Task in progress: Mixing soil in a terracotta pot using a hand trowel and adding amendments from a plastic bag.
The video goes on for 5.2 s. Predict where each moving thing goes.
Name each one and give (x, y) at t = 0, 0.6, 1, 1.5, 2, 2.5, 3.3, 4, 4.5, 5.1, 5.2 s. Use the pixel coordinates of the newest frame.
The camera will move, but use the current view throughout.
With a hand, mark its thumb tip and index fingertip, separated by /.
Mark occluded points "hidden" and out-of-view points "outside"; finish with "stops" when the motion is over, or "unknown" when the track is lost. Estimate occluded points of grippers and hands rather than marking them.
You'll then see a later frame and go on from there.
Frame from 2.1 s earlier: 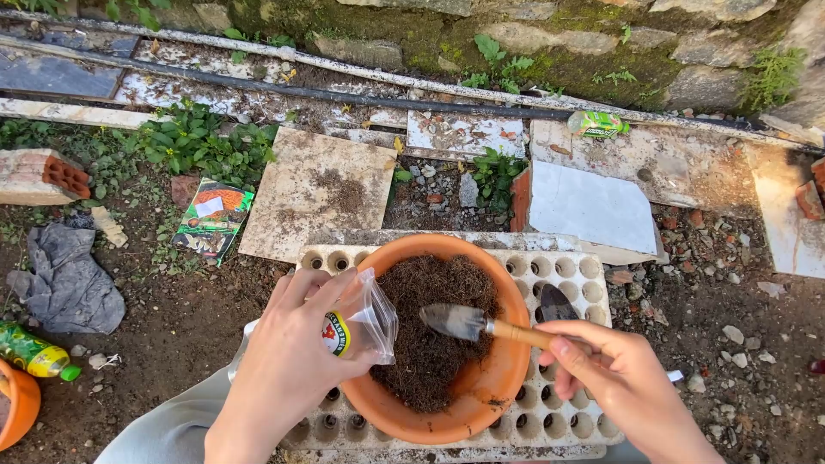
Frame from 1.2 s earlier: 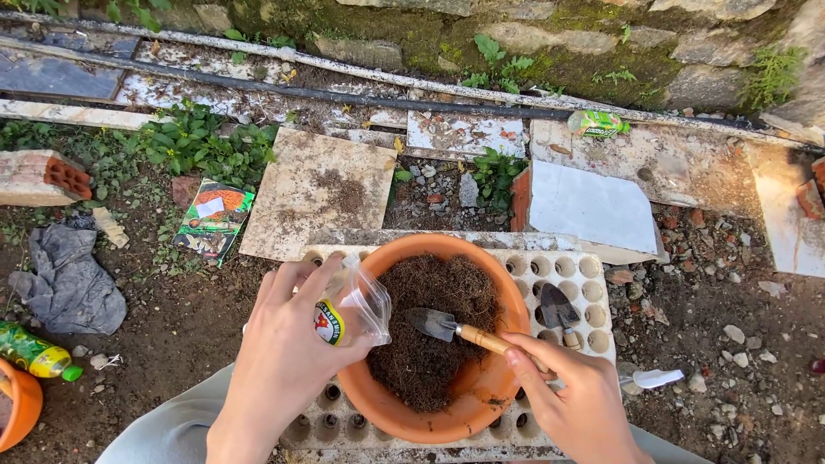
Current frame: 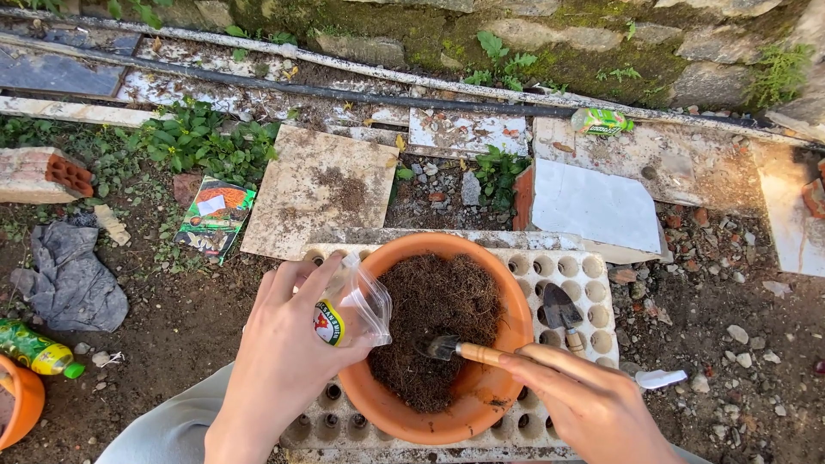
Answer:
small wooden-handled trowel: (474, 352) (474, 343) (469, 358) (477, 352) (472, 337) (455, 380) (495, 377) (505, 364) (508, 331) (495, 347) (492, 364)
clear plastic zip bag with round label: (344, 311) (346, 310) (347, 310) (345, 311) (356, 333) (341, 307) stops
left hand: (360, 334)/(340, 254) (362, 336)/(340, 252) (367, 338)/(341, 254) (368, 343)/(341, 258) (383, 371)/(376, 287) (350, 317)/(336, 250) (351, 316)/(338, 251) (358, 323)/(343, 255) (357, 325)/(344, 254) (358, 323)/(339, 254) (362, 328)/(341, 254)
right hand: (541, 378)/(499, 360) (513, 367)/(503, 339) (501, 369)/(492, 354) (525, 359)/(506, 353) (530, 368)/(528, 338) (483, 407)/(474, 383) (538, 402)/(518, 383) (544, 393)/(514, 366) (544, 370)/(511, 333) (527, 386)/(489, 346) (511, 406)/(486, 365)

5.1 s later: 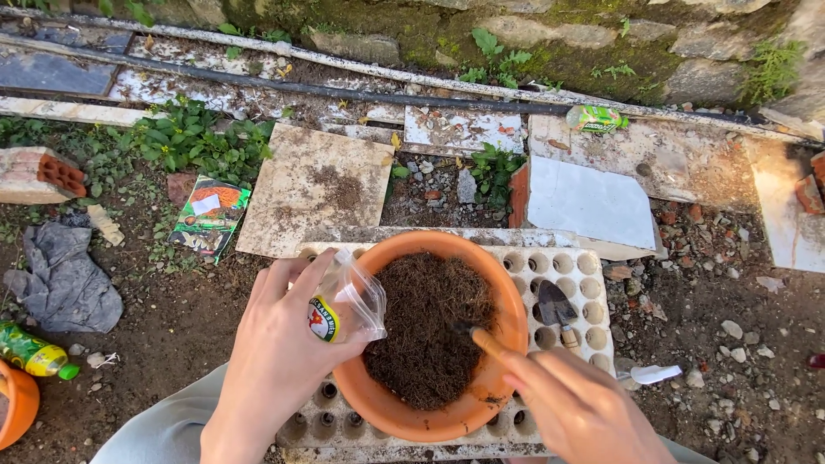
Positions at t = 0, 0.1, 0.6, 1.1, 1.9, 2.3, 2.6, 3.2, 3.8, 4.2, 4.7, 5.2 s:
small wooden-handled trowel: (489, 344) (485, 361) (491, 362) (496, 340) (508, 345) (464, 404) (494, 355) (508, 340) (525, 331) (512, 331) (560, 269) (531, 329)
right hand: (521, 383)/(482, 343) (505, 403)/(479, 362) (513, 399)/(507, 375) (508, 374)/(500, 350) (512, 367)/(510, 367) (471, 429)/(456, 397) (501, 386)/(494, 355) (518, 361)/(519, 357) (550, 337)/(537, 344) (529, 336)/(522, 333) (590, 282)/(582, 290) (553, 330)/(555, 341)

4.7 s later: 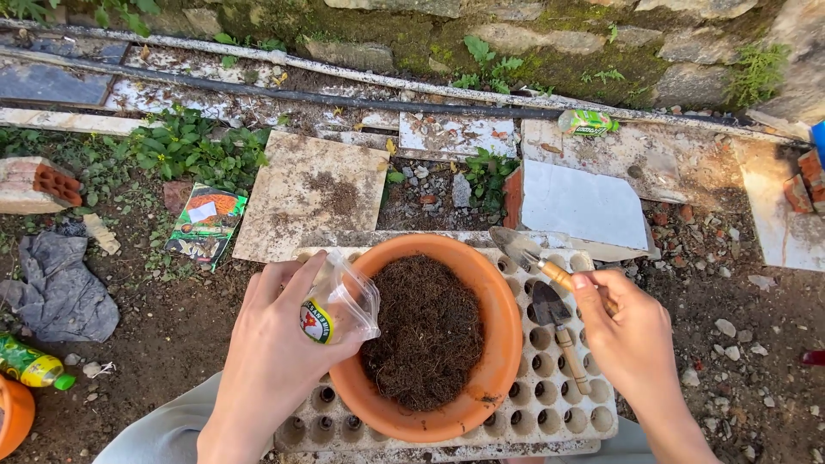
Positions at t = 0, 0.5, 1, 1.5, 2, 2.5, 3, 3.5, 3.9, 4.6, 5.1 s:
small wooden-handled trowel: (552, 271) (525, 329) (511, 320) (521, 318) (515, 315) (507, 323) (492, 322) (488, 326) (489, 330) (507, 308) (502, 340)
clear plastic zip bag with round label: (334, 307) (334, 307) (334, 307) (334, 306) (335, 307) (336, 305) (337, 308) (337, 309) (336, 311) (348, 324) (343, 313)
left hand: (344, 318)/(324, 256) (339, 317)/(325, 257) (340, 316)/(328, 254) (340, 315)/(325, 254) (343, 319)/(328, 253) (346, 316)/(328, 252) (345, 321)/(330, 256) (344, 322)/(331, 254) (346, 328)/(334, 256) (366, 358)/(364, 268) (366, 344)/(340, 258)
right hand: (580, 283)/(573, 290) (546, 330)/(548, 341) (530, 324)/(528, 331) (547, 330)/(540, 322) (536, 329)/(531, 318) (532, 327)/(520, 330) (514, 334)/(504, 327) (512, 344)/(512, 325) (516, 343)/(514, 325) (533, 332)/(541, 309) (517, 369)/(522, 363)

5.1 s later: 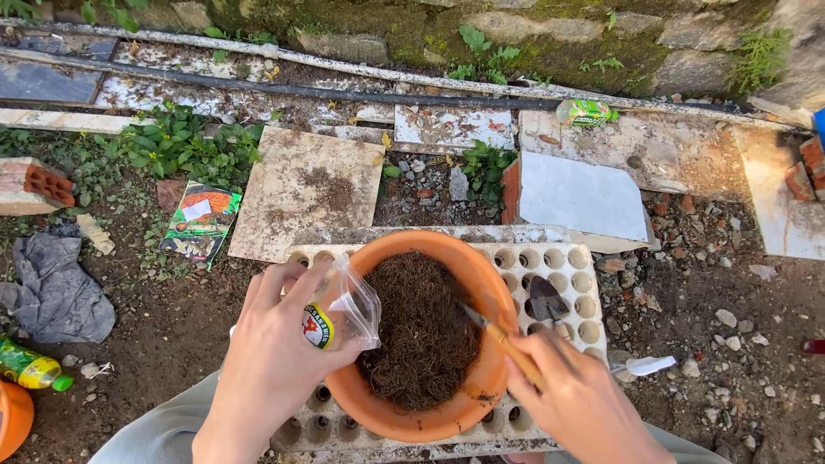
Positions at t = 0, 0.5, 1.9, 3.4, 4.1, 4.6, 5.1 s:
small wooden-handled trowel: (499, 338) (507, 337) (517, 324) (485, 317) (455, 331) (480, 310) (476, 308)
right hand: (514, 368)/(520, 361) (520, 368)/(533, 375) (530, 342)/(537, 336) (491, 346)/(508, 331) (474, 349)/(461, 334) (498, 332)/(502, 322) (491, 328)/(496, 317)

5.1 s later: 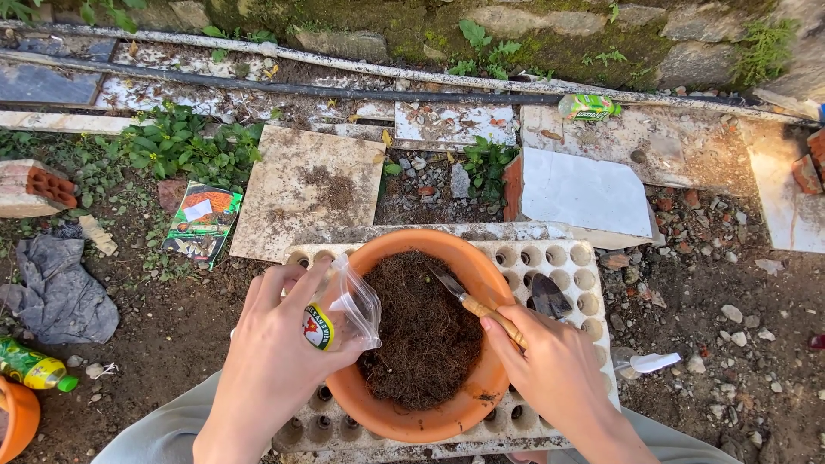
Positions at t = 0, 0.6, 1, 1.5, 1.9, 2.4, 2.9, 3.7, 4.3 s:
small wooden-handled trowel: (476, 307) (481, 301) (477, 300) (477, 300) (456, 330) (452, 336) (530, 311) (522, 345) (519, 344)
left hand: (360, 346)/(329, 255) (352, 341)/(329, 258) (356, 344)/(329, 255) (360, 345)/(326, 255) (361, 347)/(332, 260) (367, 359)/(354, 276) (351, 343)/(330, 259) stops
right hand: (491, 328)/(496, 316) (494, 324)/(506, 315) (491, 325)/(502, 313) (496, 327)/(506, 314) (486, 357)/(488, 334) (493, 358)/(483, 341) (540, 336)/(544, 318) (520, 358)/(534, 372) (527, 362)/(534, 365)

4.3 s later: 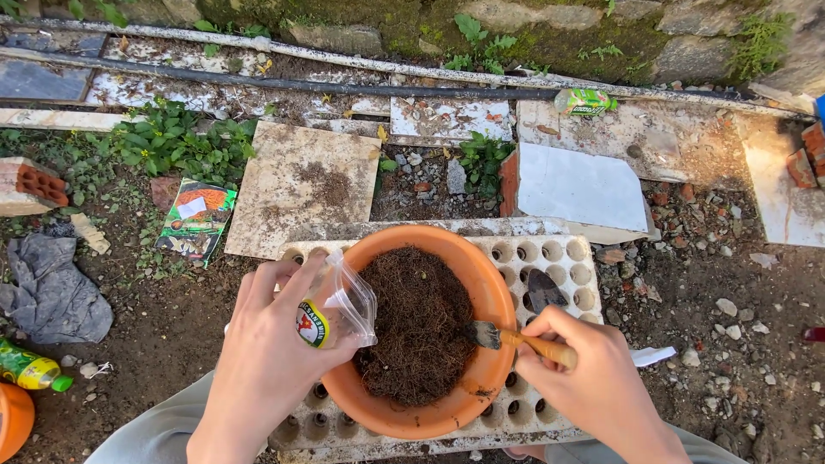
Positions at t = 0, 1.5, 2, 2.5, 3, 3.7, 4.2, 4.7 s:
small wooden-handled trowel: (514, 339) (488, 373) (519, 318) (504, 321) (508, 314) (474, 319) (475, 329) (439, 383)
clear plastic zip bag with round label: (330, 309) (334, 311) (336, 311) (336, 312) (335, 316) (354, 332) (353, 331) (322, 294)
left hand: (351, 339)/(325, 253) (357, 345)/(331, 259) (356, 344)/(330, 259) (356, 342)/(331, 258) (351, 347)/(330, 264) (370, 364)/(371, 275) (372, 368)/(369, 275) (343, 321)/(302, 236)
right hand: (522, 357)/(530, 360) (511, 386)/(494, 372) (541, 331)/(532, 322) (521, 330)/(514, 321) (532, 325)/(524, 312) (510, 348)/(504, 326) (512, 350)/(503, 335) (458, 407)/(440, 385)

